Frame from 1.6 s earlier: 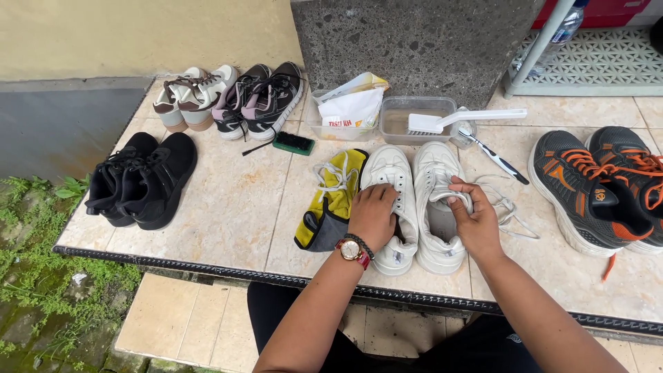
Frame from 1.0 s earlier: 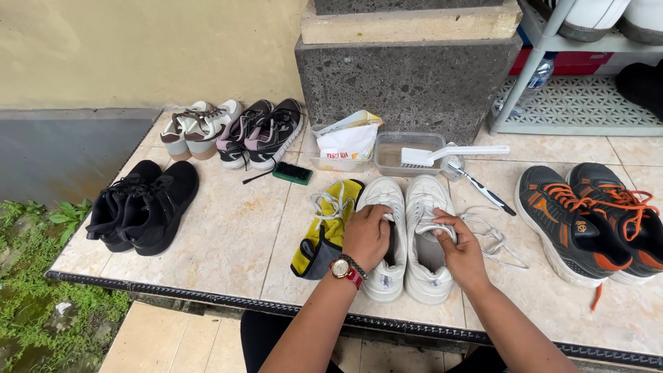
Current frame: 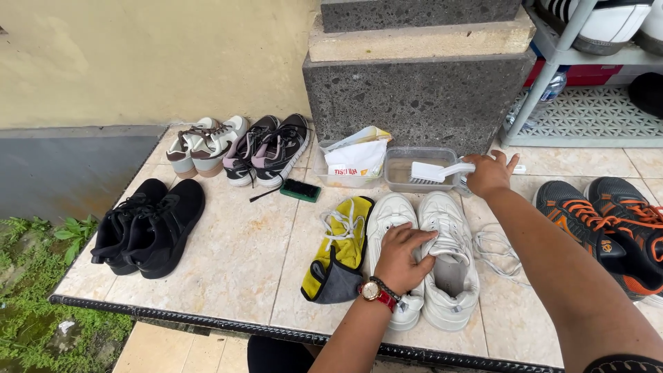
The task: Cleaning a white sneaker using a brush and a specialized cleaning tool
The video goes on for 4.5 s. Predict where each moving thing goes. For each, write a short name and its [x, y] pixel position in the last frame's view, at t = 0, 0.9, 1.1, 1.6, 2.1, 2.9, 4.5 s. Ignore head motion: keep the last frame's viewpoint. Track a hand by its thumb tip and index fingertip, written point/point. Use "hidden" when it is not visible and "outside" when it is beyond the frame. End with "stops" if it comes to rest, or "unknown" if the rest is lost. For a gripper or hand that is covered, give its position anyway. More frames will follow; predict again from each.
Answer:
white long-handled brush: [464, 168] [457, 164] [462, 160] [479, 194] [489, 199] [488, 216] [482, 216]
right hand: [469, 175]/[465, 161] [463, 171]/[464, 164] [466, 167]/[469, 159] [495, 202]/[487, 190] [497, 205]/[488, 193] [498, 220]/[484, 215] [493, 223]/[484, 212]

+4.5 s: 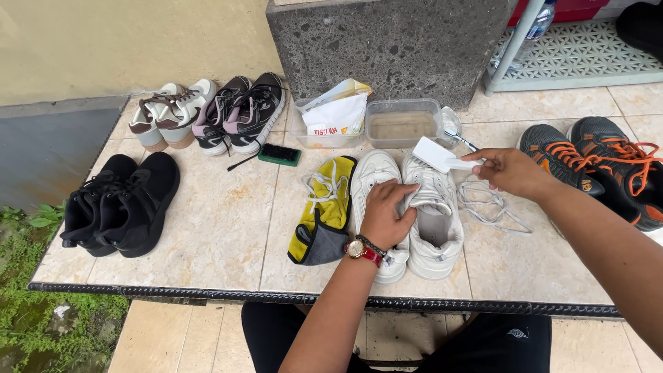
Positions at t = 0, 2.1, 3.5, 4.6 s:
white long-handled brush: [465, 165] hidden [476, 147] [464, 181]
left hand: [412, 209]/[417, 187] [410, 198]/[415, 175] [401, 206]/[413, 187] [399, 204]/[408, 193]

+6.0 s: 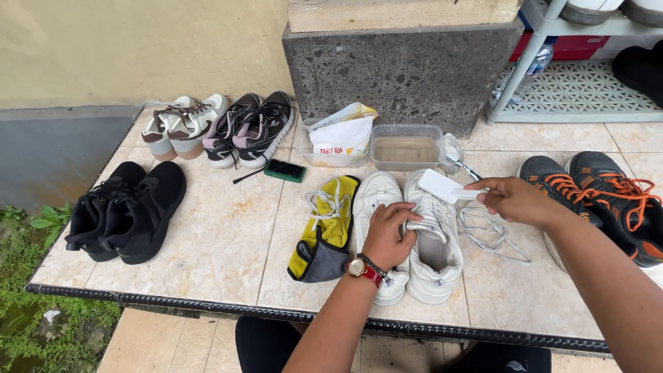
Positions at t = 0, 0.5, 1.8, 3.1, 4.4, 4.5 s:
white long-handled brush: [469, 195] [451, 172] [455, 186] [481, 205] [481, 218] [486, 208]
right hand: [481, 196]/[470, 189] [460, 179]/[450, 172] [466, 186]/[448, 183] [489, 207]/[471, 197] [491, 222]/[475, 211] [494, 216]/[479, 204]

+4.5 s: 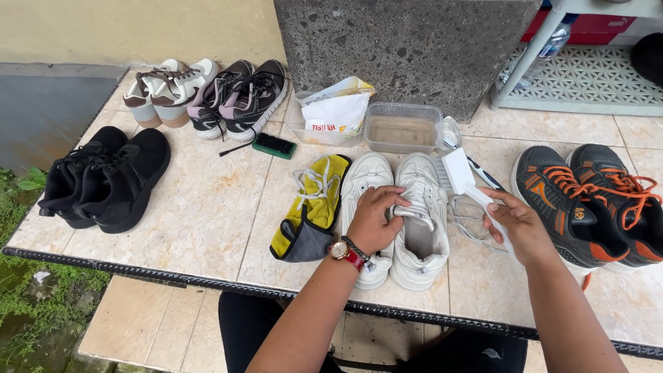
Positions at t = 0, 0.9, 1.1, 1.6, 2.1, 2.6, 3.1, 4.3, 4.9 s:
white long-handled brush: [481, 198] [491, 210] [472, 226] [461, 224] [461, 224] [451, 221] [450, 211] [485, 178] [491, 150]
white sneaker with grey side logo: [421, 221] [421, 222] [418, 222] [419, 224] [417, 225] [405, 225] [390, 231] [404, 224] [404, 223]
white unlaced sneaker: [368, 220] [368, 220] [368, 220] [370, 221] [339, 214] [332, 210] stops
left hand: [398, 217]/[407, 207] [404, 221]/[408, 200] [406, 227]/[403, 188] [372, 233]/[370, 203] [321, 214]/[336, 194] [384, 232]/[390, 205] [383, 221]/[397, 208] [384, 216]/[386, 199] [386, 216]/[382, 200]
right hand: [488, 206]/[474, 193] [496, 218]/[486, 205] [456, 237]/[461, 238] [434, 244]/[447, 227] [436, 245]/[447, 229] [422, 245]/[434, 221] [443, 225]/[435, 208] [480, 156]/[465, 158] [498, 141]/[479, 140]

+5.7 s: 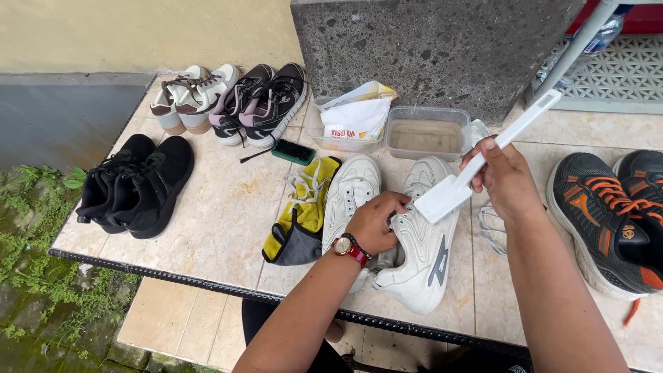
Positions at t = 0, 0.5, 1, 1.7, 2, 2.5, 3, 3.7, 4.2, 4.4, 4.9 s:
white long-handled brush: [487, 154] [517, 137] [495, 151] [515, 161] [503, 171] [537, 166] [518, 175] [500, 208] [528, 200] [525, 200] [517, 206]
right hand: [493, 138]/[482, 154] [507, 127]/[494, 142] [494, 136]/[484, 147] [517, 143]/[509, 157] [508, 153]/[499, 167] [546, 155]/[532, 166] [535, 164]/[522, 171] [519, 196]/[507, 202] [539, 196]/[516, 195] [530, 196]/[510, 193] [523, 203]/[502, 202]

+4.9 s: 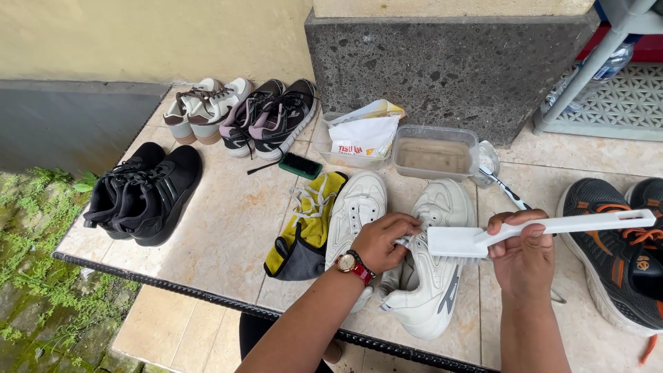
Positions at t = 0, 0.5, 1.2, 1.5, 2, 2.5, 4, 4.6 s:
white long-handled brush: [531, 227] [524, 223] [520, 225] [543, 225] [523, 229] [508, 229] [517, 217] [513, 220]
left hand: [399, 244]/[418, 232] [403, 247]/[420, 234] [419, 245]/[422, 234] [421, 247]/[414, 235] [425, 258]/[408, 243] stops
right hand: [538, 224]/[516, 223] [541, 219]/[518, 221] [511, 218]/[508, 214] [539, 216]/[524, 213] [520, 221]/[504, 226] [518, 222]/[498, 227] [484, 201]/[490, 204] [484, 210]/[489, 209]

